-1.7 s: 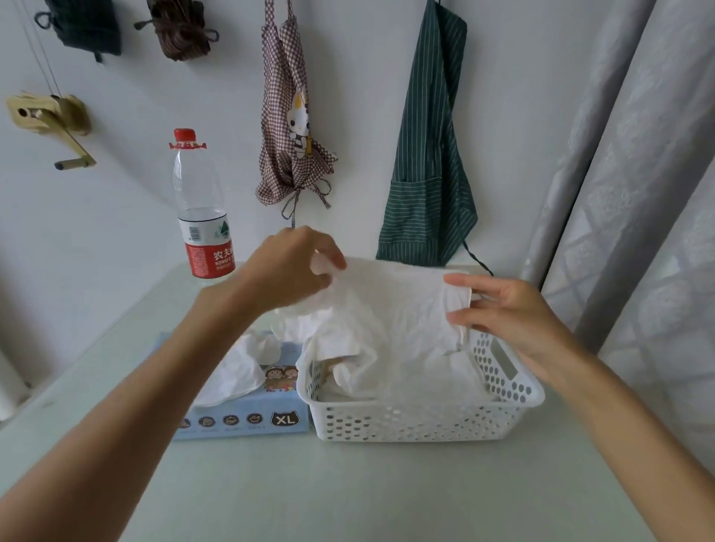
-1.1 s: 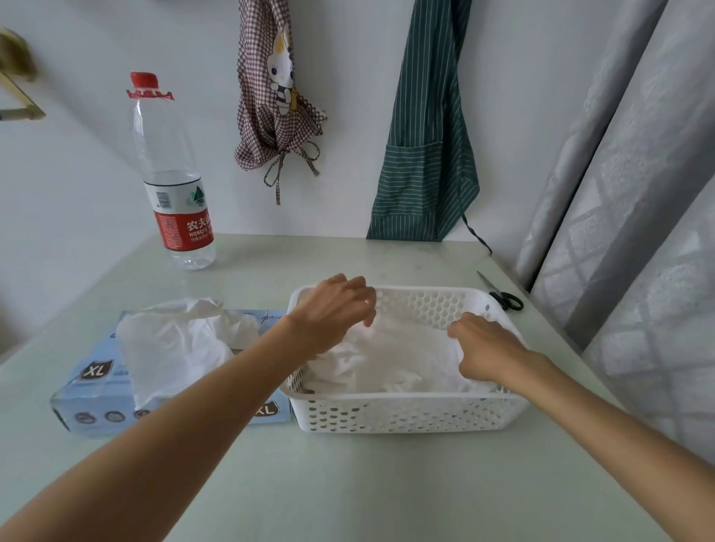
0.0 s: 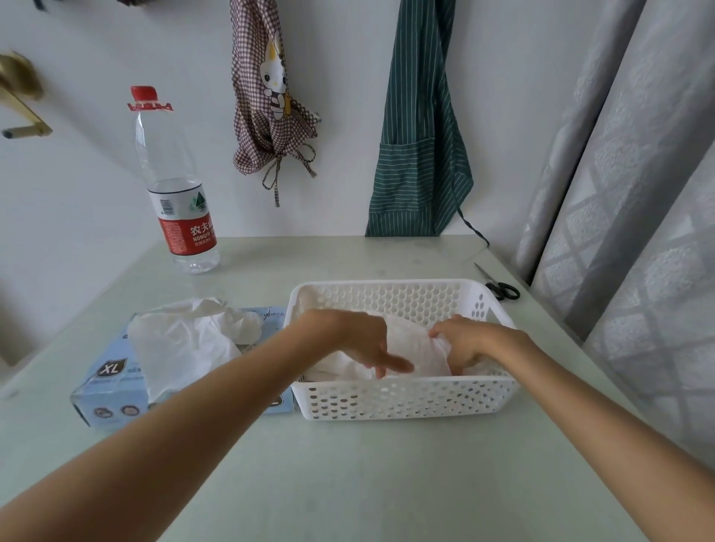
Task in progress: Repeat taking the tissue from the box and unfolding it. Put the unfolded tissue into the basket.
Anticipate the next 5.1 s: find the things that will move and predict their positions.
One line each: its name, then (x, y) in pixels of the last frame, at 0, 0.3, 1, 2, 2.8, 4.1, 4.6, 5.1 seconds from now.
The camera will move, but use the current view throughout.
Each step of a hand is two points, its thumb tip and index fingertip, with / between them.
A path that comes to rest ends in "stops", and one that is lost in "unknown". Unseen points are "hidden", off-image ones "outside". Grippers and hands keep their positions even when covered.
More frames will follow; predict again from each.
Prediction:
white glove-like tissue: (400, 349) (397, 349) (389, 354) (384, 358) (384, 358) hidden hidden hidden
white glove-like tissue: (187, 346) (187, 346) (187, 346) (132, 347) (291, 273) (379, 326) (394, 346) (394, 352)
left hand: (410, 367)/(381, 378) (366, 375)/(368, 380) (356, 386)/(359, 330) (146, 373)/(146, 334) (302, 240)/(312, 248) (315, 280)/(320, 273) (361, 307)/(369, 283) (355, 389)/(363, 328)
right hand: (457, 370)/(426, 331) (457, 372)/(426, 329) (452, 369)/(422, 331) (191, 349)/(195, 350) (357, 196)/(330, 214) (438, 286)/(456, 311) (465, 310)/(451, 280) (426, 380)/(418, 327)

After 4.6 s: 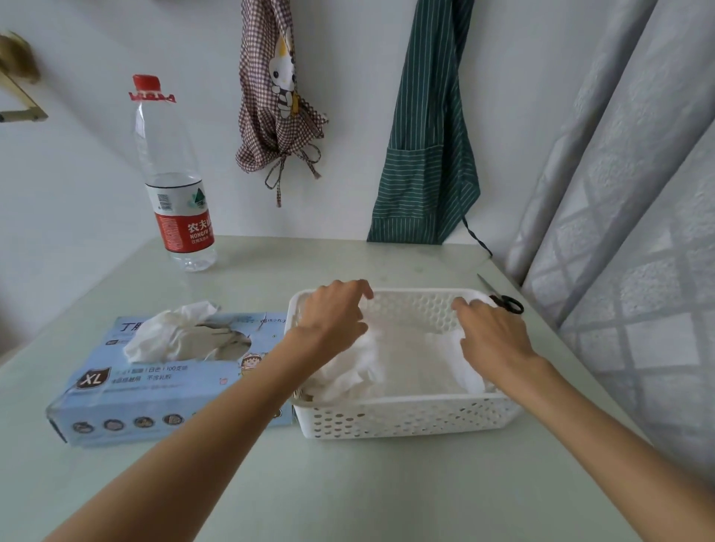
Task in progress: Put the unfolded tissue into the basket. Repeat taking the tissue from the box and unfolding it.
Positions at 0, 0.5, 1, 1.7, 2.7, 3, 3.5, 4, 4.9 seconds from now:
white glove-like tissue: (171, 333) (171, 333) (171, 333) (174, 341) (214, 315) (225, 326) (313, 300) (389, 306) (339, 230)
left hand: (363, 316)/(372, 292) (353, 402)/(364, 338) (318, 338)/(327, 314) (157, 381)/(182, 321) (204, 312)/(208, 259) (217, 278)/(233, 284) (307, 247)/(294, 251) (317, 239)/(334, 252) (264, 135)/(272, 134)
right hand: (471, 324)/(457, 292) (428, 396)/(421, 339) (409, 352)/(401, 320) (181, 317)/(193, 313) (240, 282)/(229, 306) (178, 312)/(249, 248) (375, 220)/(364, 226) (434, 274)/(423, 256) (437, 175)/(433, 187)

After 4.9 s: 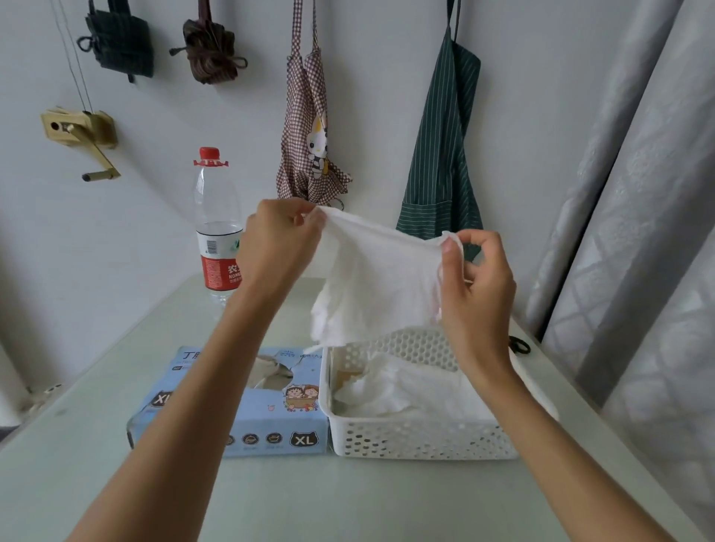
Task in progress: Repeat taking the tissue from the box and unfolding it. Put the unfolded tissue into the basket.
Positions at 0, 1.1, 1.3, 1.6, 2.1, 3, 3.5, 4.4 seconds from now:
white glove-like tissue: (374, 279) (412, 382) (412, 385) (415, 390) (414, 388) (405, 391) stops
white glove-like tissue: (264, 371) (264, 371) (264, 371) (264, 371) (264, 371) (193, 372) (229, 364) (236, 348)
left hand: (317, 205)/(321, 203) (392, 411)/(384, 405) (360, 415)/(374, 428) (400, 392)/(405, 362) (386, 411)/(391, 355) (225, 394)/(218, 348) (233, 359)/(235, 331) (204, 356)/(218, 336)
right hand: (451, 240)/(448, 248) (447, 410)/(430, 383) (464, 418)/(433, 386) (449, 416)/(418, 361) (478, 420)/(448, 383) (225, 364)/(232, 371) (266, 339)/(263, 341) (295, 305)/(290, 314)

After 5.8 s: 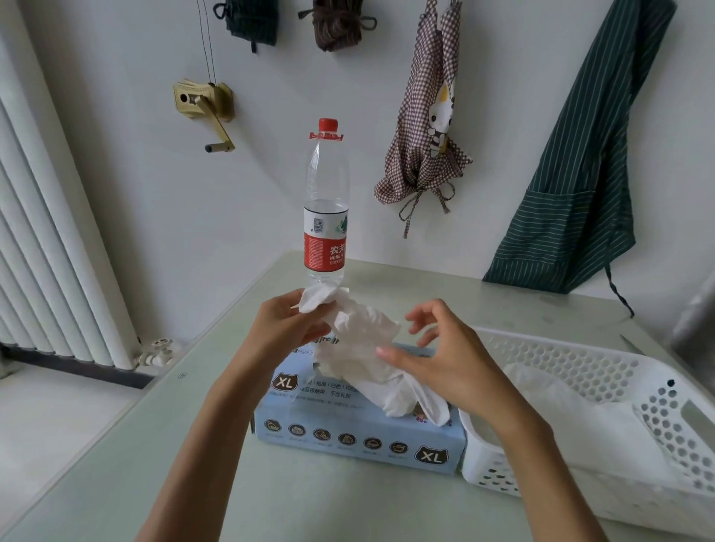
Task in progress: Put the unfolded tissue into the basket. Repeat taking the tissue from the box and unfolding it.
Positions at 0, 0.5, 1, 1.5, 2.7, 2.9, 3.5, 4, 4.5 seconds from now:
white glove-like tissue: (346, 327) (358, 277) (509, 292) (696, 336) (575, 286) (573, 370) (564, 421) (559, 417) (546, 417)
left hand: (335, 298)/(337, 287) (333, 239)/(340, 237) (440, 284)/(447, 284) outside/(648, 268) (490, 200)/(501, 207) (536, 293)/(533, 292) (571, 359)/(551, 355) (549, 365)/(544, 363) (501, 401)/(498, 380)
right hand: (377, 347)/(400, 314) (396, 344)/(406, 318) (565, 244)/(557, 250) (645, 246)/(643, 254) (677, 229)/(676, 236) (663, 333)/(661, 335) (642, 399)/(647, 400) (654, 403)/(648, 365) (591, 440)/(570, 398)

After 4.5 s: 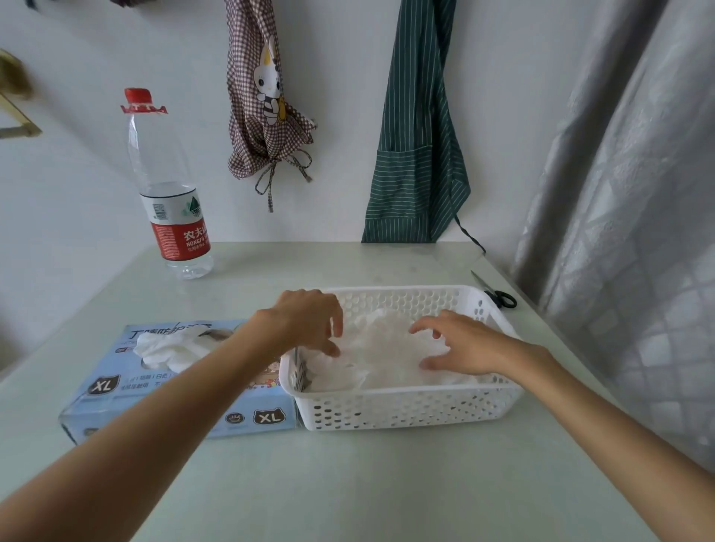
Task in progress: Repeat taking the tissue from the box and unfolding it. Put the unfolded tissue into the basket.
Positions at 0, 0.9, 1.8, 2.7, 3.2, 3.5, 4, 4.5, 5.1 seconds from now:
white glove-like tissue: (385, 355) (381, 359) (395, 359) (362, 364) stops
white glove-like tissue: (179, 348) (179, 348) (179, 348) (198, 354) (207, 319) (196, 322) (206, 368) (220, 345) (262, 271)
left hand: (343, 351)/(343, 333) (331, 383)/(350, 387) (361, 385)/(372, 332) (204, 341)/(198, 334) (219, 316)/(219, 319) (197, 306)/(222, 294) (219, 352)/(248, 351) (221, 338)/(236, 342) (206, 229)/(222, 232)
right hand: (417, 366)/(406, 334) (393, 355)/(371, 327) (448, 396)/(415, 340) (231, 340)/(233, 336) (255, 299)/(261, 315) (269, 265)/(269, 283) (221, 363)/(217, 302) (246, 287)/(260, 292) (297, 212)/(299, 200)

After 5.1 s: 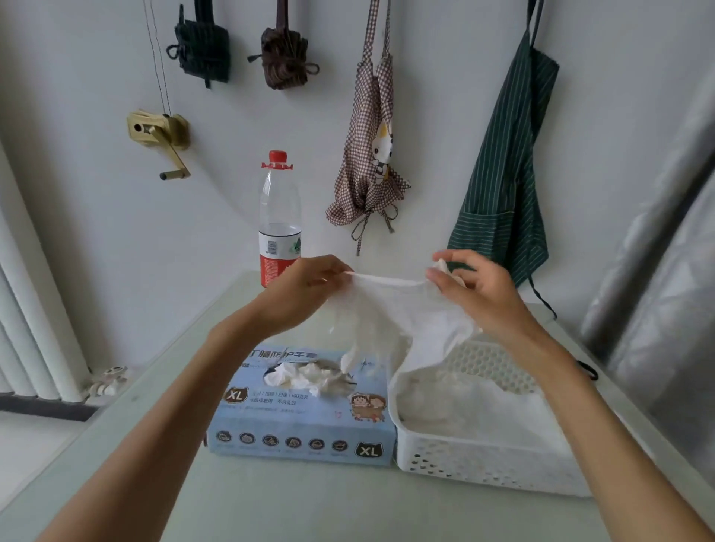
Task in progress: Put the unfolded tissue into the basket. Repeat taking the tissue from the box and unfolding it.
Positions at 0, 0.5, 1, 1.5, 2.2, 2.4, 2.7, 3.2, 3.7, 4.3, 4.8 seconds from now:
white glove-like tissue: (400, 318) (503, 302) (477, 326) (481, 399) (476, 407) (471, 407) (479, 413) (486, 410) (478, 407) (486, 413) (486, 413)
white glove-like tissue: (307, 378) (307, 378) (307, 378) (307, 378) (307, 378) (307, 378) (307, 378) (307, 378) (307, 378) (302, 378) (300, 356)
left hand: (347, 275)/(357, 279) (437, 299)/(438, 299) (421, 252)/(423, 252) (438, 355)/(443, 357) (444, 414)/(427, 397) (432, 422)/(419, 399) (467, 389)/(467, 368) (462, 435)/(451, 374) (422, 424)/(423, 391) (288, 395)/(274, 349) (283, 398)/(278, 357)
right hand: (428, 271)/(426, 260) (567, 243)/(558, 250) (555, 294)/(543, 303) (555, 377)/(545, 363) (529, 452)/(496, 394) (531, 454)/(491, 394) (524, 433)/(490, 381) (511, 448)/(488, 384) (557, 425)/(519, 397) (322, 379)/(316, 363) (350, 327)/(346, 332)

